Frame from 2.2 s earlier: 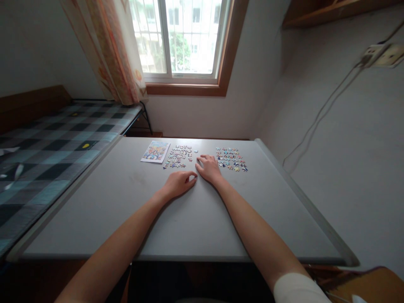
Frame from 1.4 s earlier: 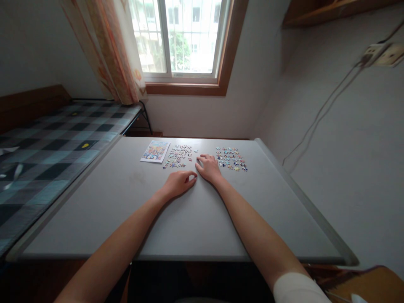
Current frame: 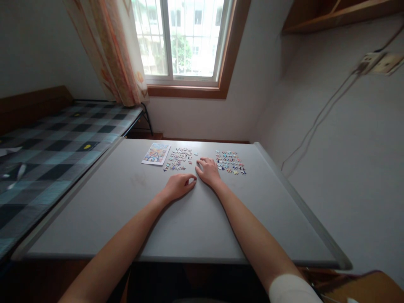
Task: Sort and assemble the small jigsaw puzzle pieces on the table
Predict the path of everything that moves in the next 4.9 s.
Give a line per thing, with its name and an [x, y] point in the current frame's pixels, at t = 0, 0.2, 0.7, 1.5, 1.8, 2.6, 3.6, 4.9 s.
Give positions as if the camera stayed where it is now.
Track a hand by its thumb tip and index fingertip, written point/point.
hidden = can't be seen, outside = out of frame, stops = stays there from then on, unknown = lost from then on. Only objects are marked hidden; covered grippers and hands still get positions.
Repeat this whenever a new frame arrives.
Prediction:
small light blue jigsaw piece: hidden hidden hidden [180, 153] [179, 152] [196, 165] [192, 172] [192, 173]
left hand: [195, 182]/[196, 180] [194, 182]/[194, 182] [187, 181]/[182, 188] [188, 182]/[185, 188] [188, 182]/[184, 187] [189, 176]/[188, 173] [189, 175]/[189, 173] [190, 176]/[189, 176]
right hand: [196, 167]/[196, 162] [196, 167]/[196, 162] [186, 153]/[185, 151] [180, 152]/[179, 152] [180, 152]/[180, 152] [196, 164]/[195, 164] [194, 173]/[190, 170] [195, 174]/[190, 172]

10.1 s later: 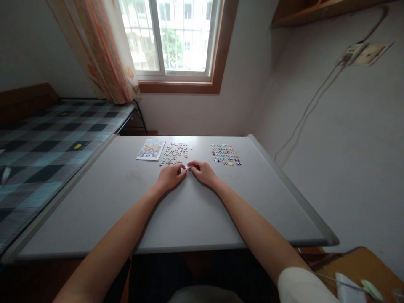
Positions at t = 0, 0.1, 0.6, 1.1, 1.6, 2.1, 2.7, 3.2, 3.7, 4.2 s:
small light blue jigsaw piece: [187, 167] [188, 167] [188, 167] [188, 167] [187, 166] [192, 150] stops
right hand: [192, 167]/[186, 166] [192, 167]/[186, 166] [192, 167]/[186, 166] [192, 168]/[186, 166] [190, 167]/[186, 167] [194, 151]/[193, 150] [195, 147]/[195, 147] stops

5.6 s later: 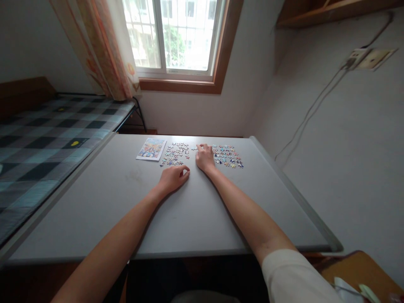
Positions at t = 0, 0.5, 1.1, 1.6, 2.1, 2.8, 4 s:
right hand: [198, 153]/[196, 146] [195, 154]/[195, 149] [196, 163]/[195, 158] stops

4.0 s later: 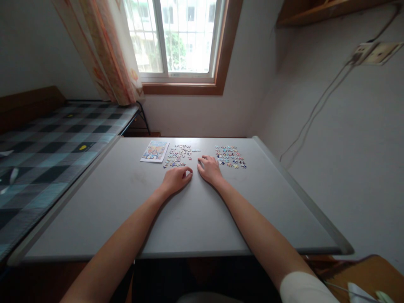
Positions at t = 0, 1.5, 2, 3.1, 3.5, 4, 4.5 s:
small blue-green jigsaw piece: [177, 146] [177, 146] [177, 145] [198, 157] [193, 160] [189, 166] [190, 166]
right hand: [198, 164]/[198, 159] [182, 143]/[183, 143] [175, 147]/[177, 145] [197, 156]/[197, 156] [193, 161]/[193, 161] [189, 166]/[190, 166] [189, 165]/[189, 166]

